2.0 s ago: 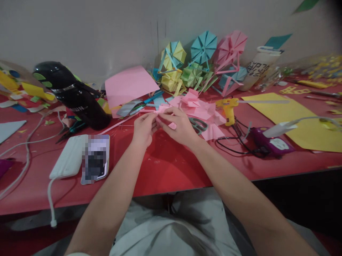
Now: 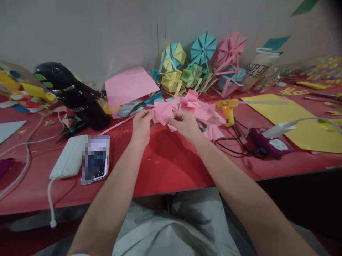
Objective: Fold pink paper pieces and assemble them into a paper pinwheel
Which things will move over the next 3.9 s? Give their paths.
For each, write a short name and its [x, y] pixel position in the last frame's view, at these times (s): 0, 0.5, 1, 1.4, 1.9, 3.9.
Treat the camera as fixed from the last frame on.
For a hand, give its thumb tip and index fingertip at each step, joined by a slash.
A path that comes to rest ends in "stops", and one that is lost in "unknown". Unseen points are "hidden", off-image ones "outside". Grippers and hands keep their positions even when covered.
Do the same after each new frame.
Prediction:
left hand: [155, 110]/[154, 113] [154, 109]/[153, 111] [151, 111]/[152, 115] [151, 107]/[150, 112] [155, 106]/[154, 111] [165, 115]/[159, 113]
right hand: [163, 117]/[177, 125] [160, 122]/[164, 127] [160, 126]/[167, 132] [155, 123]/[168, 132] [157, 121]/[166, 132] unknown

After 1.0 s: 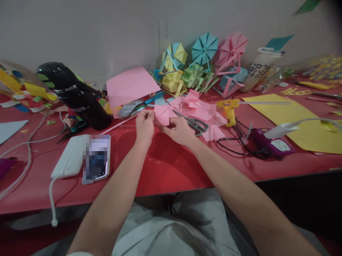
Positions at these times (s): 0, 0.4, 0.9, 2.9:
left hand: [152, 111]/[153, 115] [152, 107]/[151, 112] [156, 105]/[155, 111] [166, 115]/[160, 113]

